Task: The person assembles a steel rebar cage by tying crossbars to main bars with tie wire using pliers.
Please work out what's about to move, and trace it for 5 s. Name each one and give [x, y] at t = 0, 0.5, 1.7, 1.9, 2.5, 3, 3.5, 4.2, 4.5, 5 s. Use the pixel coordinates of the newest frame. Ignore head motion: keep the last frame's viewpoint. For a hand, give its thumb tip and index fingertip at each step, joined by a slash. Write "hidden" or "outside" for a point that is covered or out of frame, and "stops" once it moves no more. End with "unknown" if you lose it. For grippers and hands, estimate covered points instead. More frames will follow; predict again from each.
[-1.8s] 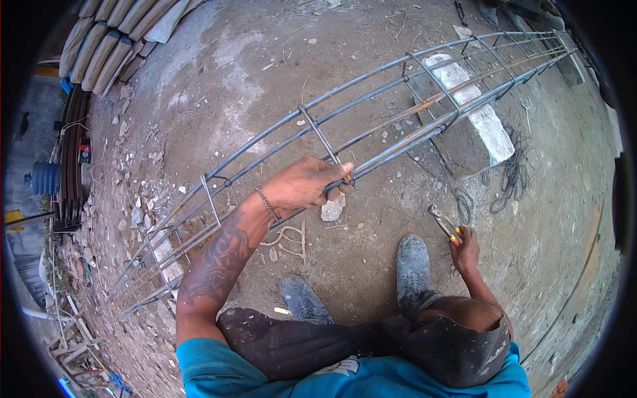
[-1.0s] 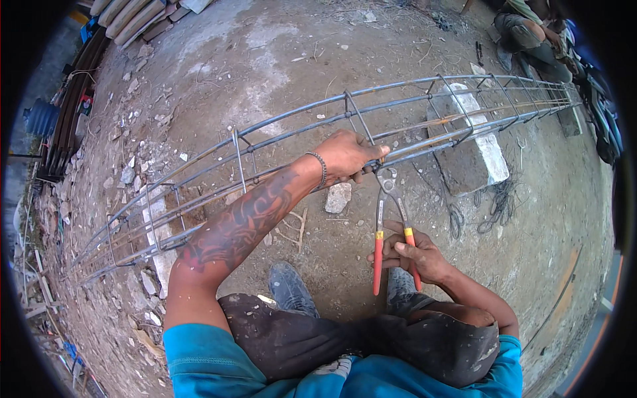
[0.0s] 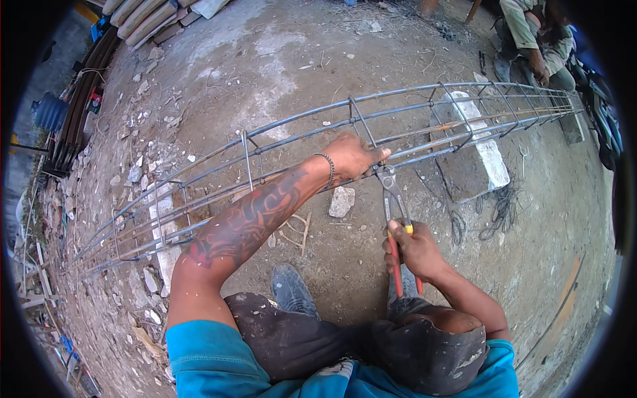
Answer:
pliers with red and yellow handles: [399, 229] [439, 184] [391, 214] stops
left hand: [393, 153]/[367, 170] [394, 149]/[362, 168] [379, 152]/[371, 168] [367, 169]/[367, 167] [367, 173]/[375, 164] [370, 171]/[373, 162] [360, 176]/[367, 170] [363, 169]/[364, 164] [365, 167]/[359, 168] [355, 146]/[354, 167]
right hand: [392, 222]/[384, 235] [458, 194]/[457, 184] [390, 219]/[392, 212] [400, 202]/[408, 193] [384, 172]/[383, 168] [386, 163]/[383, 164] [389, 164]/[384, 165] [387, 169]/[384, 161] [380, 211]/[378, 203] [355, 229]/[350, 222]

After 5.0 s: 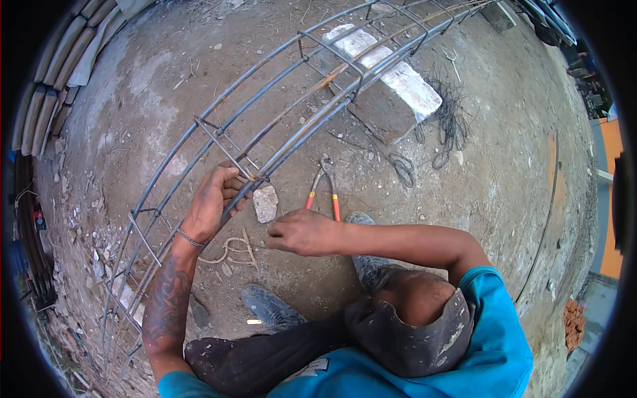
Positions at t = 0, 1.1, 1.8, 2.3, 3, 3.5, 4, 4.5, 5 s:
looped length of tie wire: [400, 165] [390, 228] [312, 237] [269, 269] [236, 242] [257, 239] [280, 236] [306, 186] [302, 204]
left hand: [230, 163]/[244, 182] [258, 175]/[255, 189] [254, 173]/[255, 177] [241, 160]/[254, 178] [239, 156]/[255, 168] [242, 160]/[257, 166] [242, 144]/[259, 173] [260, 164]/[251, 185] [253, 168]/[244, 165]
right hand: [284, 235]/[275, 229] [399, 219]/[393, 223] [327, 228]/[323, 233] [267, 230]/[268, 213] [246, 203]/[256, 194] [248, 200]/[249, 185] [286, 200]/[292, 198] [317, 190]/[313, 181] [277, 166]/[275, 164]

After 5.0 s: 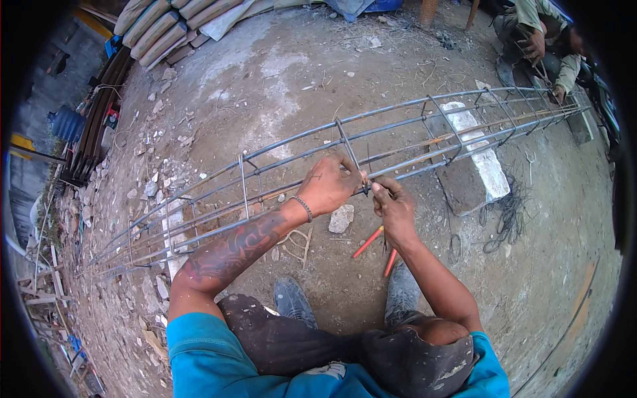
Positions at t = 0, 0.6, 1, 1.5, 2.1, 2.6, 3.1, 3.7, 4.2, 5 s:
looped length of tie wire: [383, 221] [382, 235] [385, 233] [384, 237] [384, 237] hidden hidden [381, 241] [418, 222] [437, 144]
left hand: [360, 177]/[351, 173] [369, 179]/[367, 179] [368, 185]/[357, 191] [357, 200]/[345, 196] [355, 178]/[354, 189] [349, 176]/[348, 183] [341, 175]/[342, 179] [358, 185]/[357, 184] [356, 202]/[367, 190] [368, 184]/[365, 180]
right hand: [375, 186]/[372, 185] [372, 173]/[369, 179] [370, 175]/[369, 182] [363, 174]/[364, 180] [364, 174]/[364, 188] [354, 174]/[357, 186] [346, 176]/[356, 193] [377, 183]/[376, 199] [382, 202]/[380, 192] [356, 164]/[344, 144]

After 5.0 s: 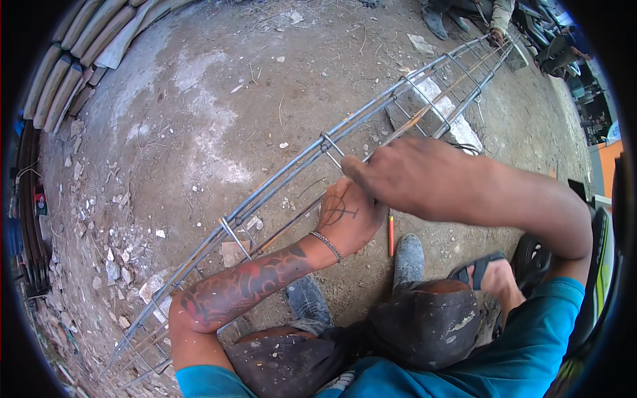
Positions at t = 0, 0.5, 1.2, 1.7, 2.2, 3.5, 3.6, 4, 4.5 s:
pliers with red and yellow handles: [389, 222] [389, 222] [389, 222] [389, 222] [389, 222] [389, 222] [389, 222] [377, 217] [418, 218]
looped length of tie wire: [461, 150] [361, 159] [356, 166] [371, 228] [383, 265] stops
left hand: [385, 197]/[377, 192] [378, 195]/[375, 198] [375, 198]/[373, 200] [367, 204]/[370, 197] [378, 177]/[374, 194] [374, 178]/[373, 197] stops
right hand: [395, 195]/[370, 172] [391, 192]/[383, 210] [389, 199]/[388, 210] [386, 191]/[387, 202] [390, 186]/[405, 188] [414, 206]/[421, 204] [418, 207]/[429, 208] [367, 221]/[377, 220] [417, 227]/[420, 224]

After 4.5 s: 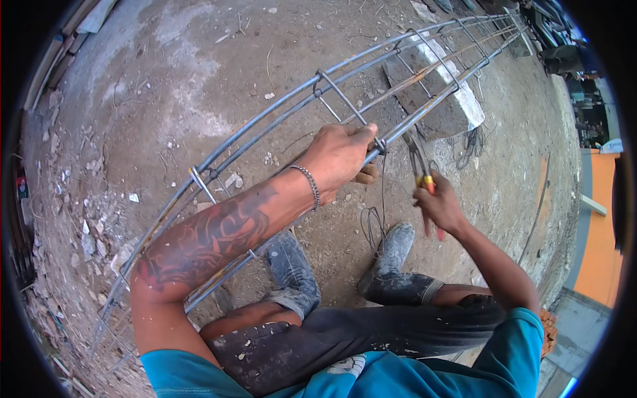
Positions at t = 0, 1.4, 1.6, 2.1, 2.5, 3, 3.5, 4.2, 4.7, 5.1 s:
pliers with red and yellow handles: [425, 180] [437, 212] [440, 212] [458, 202] [455, 196] [453, 209] [455, 207] [450, 206] [452, 211] [456, 196]
looped length of tie wire: [375, 225] [375, 225] [375, 225] hidden hidden hidden hidden [464, 87] [367, 227] [367, 227]
left hand: [375, 126]/[374, 151] [385, 128]/[382, 150] [383, 126]/[382, 146] [444, 213]/[465, 165] [379, 123]/[363, 133] [391, 131]/[382, 148] [443, 187]/[448, 168] [457, 201]/[453, 191] [455, 228]/[462, 199] [378, 124]/[364, 143]
right hand: [415, 192]/[419, 189] [449, 207]/[458, 217] [452, 212]/[461, 213] [466, 211]/[469, 193] [464, 212]/[461, 197] [453, 217]/[456, 206] [456, 213]/[455, 191] [474, 252]/[487, 217] [484, 222]/[484, 208] [468, 202]/[472, 193]

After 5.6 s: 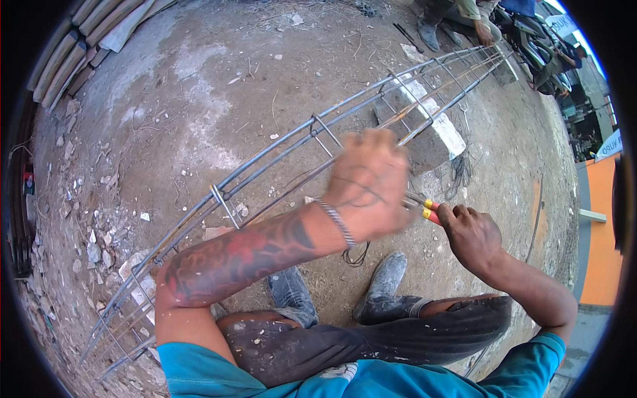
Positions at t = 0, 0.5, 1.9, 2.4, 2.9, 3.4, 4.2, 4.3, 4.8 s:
pliers with red and yellow handles: [427, 209] [408, 241] [413, 236] [460, 232] [456, 226] [395, 179] [403, 165] [405, 163] [411, 153]
looped length of tie wire: [355, 250] hidden [333, 228] [358, 244] [382, 258] [378, 218] [426, 152] [427, 152] [448, 180]
left hand: [420, 194]/[392, 160] [417, 246]/[415, 236] [426, 236]/[426, 227] [441, 236]/[461, 200] [415, 210]/[412, 230] [403, 159]/[407, 198] [437, 133]/[437, 138] [434, 138]/[437, 146] [446, 199]/[435, 226]
right hand: [451, 225]/[446, 212] [414, 271]/[410, 269] [419, 275]/[420, 270] [472, 262]/[482, 256] [467, 247]/[463, 222] [413, 194]/[411, 184] [470, 157]/[461, 154] [472, 153]/[463, 149] [472, 123]/[462, 123]

